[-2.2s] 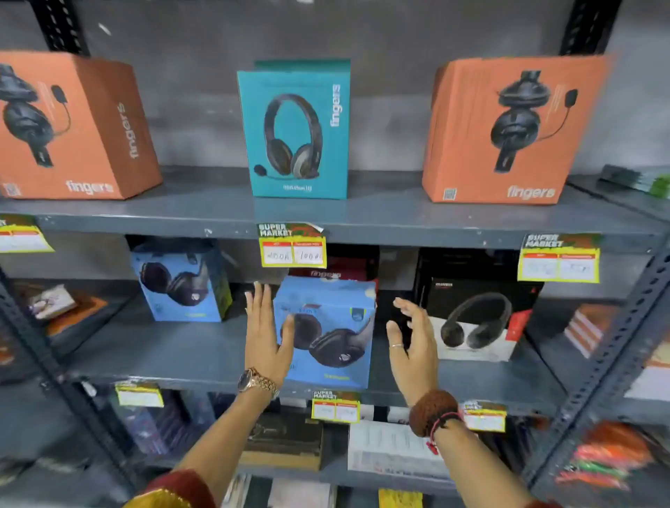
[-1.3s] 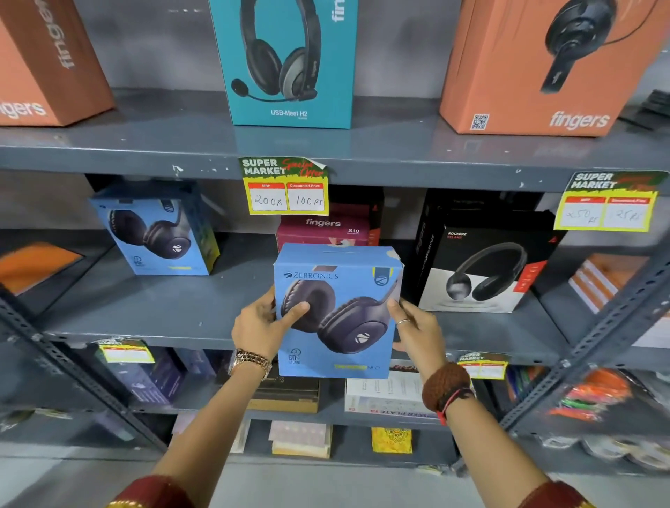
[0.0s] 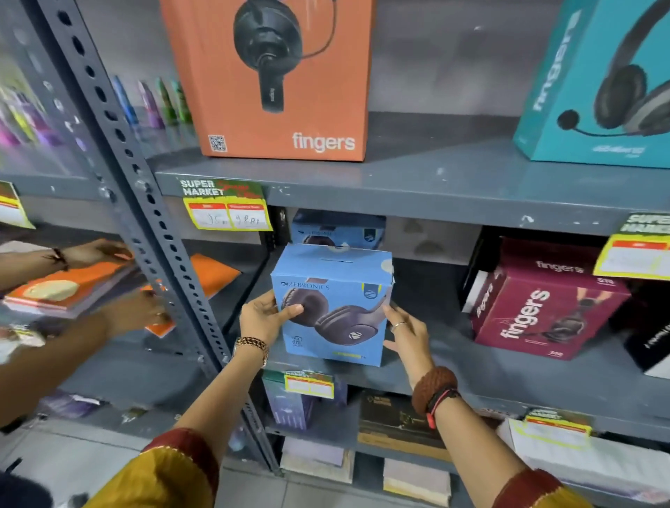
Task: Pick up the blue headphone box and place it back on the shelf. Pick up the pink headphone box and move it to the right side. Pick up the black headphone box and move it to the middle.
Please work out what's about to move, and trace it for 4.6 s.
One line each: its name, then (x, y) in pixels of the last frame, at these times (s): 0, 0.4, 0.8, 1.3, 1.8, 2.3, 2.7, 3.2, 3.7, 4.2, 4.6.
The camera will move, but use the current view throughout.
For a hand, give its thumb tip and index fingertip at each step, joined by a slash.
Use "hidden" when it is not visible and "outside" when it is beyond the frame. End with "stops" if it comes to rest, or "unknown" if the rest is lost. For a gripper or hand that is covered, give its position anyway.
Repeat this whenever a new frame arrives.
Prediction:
blue Zebronics headphone box: (333, 308) (331, 295) (325, 300) stops
pink Fingers headphone box: (544, 306) (544, 306) (544, 306) (544, 306) (552, 312) (562, 358) (540, 376) (461, 323) (447, 320) stops
black and white headphone box: (653, 344) (653, 344) (653, 344) (653, 344) (653, 344) (653, 344) (653, 344) (653, 344) (653, 344) (653, 344) (664, 325)
left hand: (300, 311)/(293, 290) (299, 300)/(291, 278) (299, 324)/(271, 311) (422, 356)/(384, 338) (519, 294)/(496, 285) (536, 342)/(497, 312) (507, 352)/(468, 321) (430, 340)/(407, 313) (427, 366)/(404, 343) (612, 387)/(593, 365) outside
right hand: (382, 305)/(378, 300) (378, 298)/(377, 294) (417, 326)/(416, 314) (589, 363)/(584, 350) (613, 311)/(606, 291) (655, 339)/(624, 327) (642, 353)/(607, 340) (526, 300)/(510, 306) (561, 325)/(533, 318) outside outside

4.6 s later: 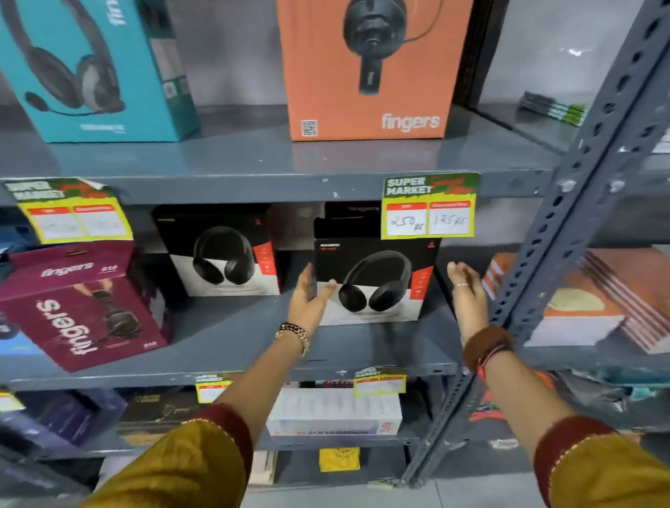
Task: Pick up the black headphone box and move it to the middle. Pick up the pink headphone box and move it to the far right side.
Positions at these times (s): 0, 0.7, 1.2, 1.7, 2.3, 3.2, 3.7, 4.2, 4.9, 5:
pink Fingers headphone box: (88, 308) (88, 308) (88, 308) (88, 308) (88, 308) (93, 305) (80, 361) (305, 346) (376, 291) (373, 289)
black and white headphone box: (375, 280) (368, 299) (345, 336) (262, 316) (227, 285) (214, 292) stops
left hand: (335, 284)/(313, 266) (324, 285)/(308, 277) (288, 320)/(274, 307) (190, 305)/(181, 290) (175, 293)/(152, 265) (0, 310)/(13, 303) outside (233, 363)/(244, 350) (344, 279)/(335, 273) (342, 276)/(334, 271)
right hand: (447, 267)/(451, 264) (438, 270)/(431, 273) (431, 288)/(417, 295) (324, 272)/(321, 271) (280, 261)/(287, 258) (97, 284)/(136, 269) (121, 339)/(137, 319) (373, 341)/(365, 320) (443, 273)/(428, 270) (443, 271)/(429, 268)

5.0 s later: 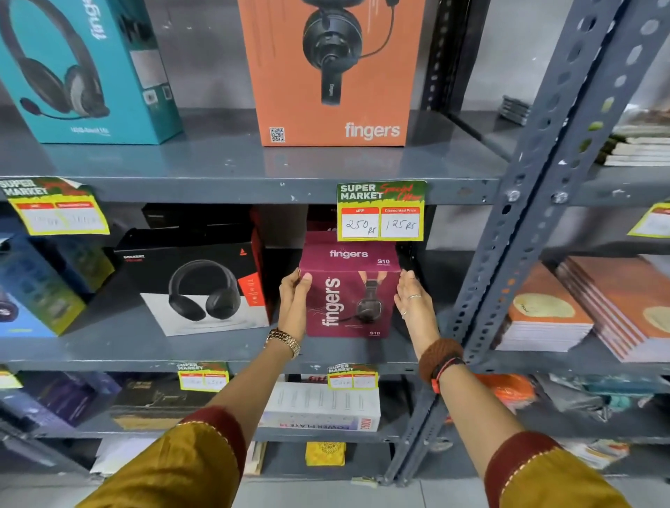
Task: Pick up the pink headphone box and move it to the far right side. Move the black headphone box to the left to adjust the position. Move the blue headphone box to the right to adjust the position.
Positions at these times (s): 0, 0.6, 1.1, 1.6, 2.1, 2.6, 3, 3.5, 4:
pink Fingers headphone box: (349, 288) (349, 287) (367, 286) stops
black and white headphone box: (198, 285) (198, 285) (198, 285) (193, 284) (177, 285) (181, 287) stops
left hand: (310, 275)/(307, 269) (293, 279)/(293, 271) (137, 297)/(127, 301) (108, 269)/(127, 266) (95, 266)/(110, 262) (93, 261)/(121, 262) (34, 319)/(60, 323) outside outside
right hand: (407, 273)/(399, 270) (407, 279)/(401, 274) (298, 284)/(292, 272) (233, 250)/(247, 254) (223, 258)/(239, 262) (229, 259)/(236, 264) (195, 311)/(202, 310) (8, 286)/(34, 280) outside/(13, 268)

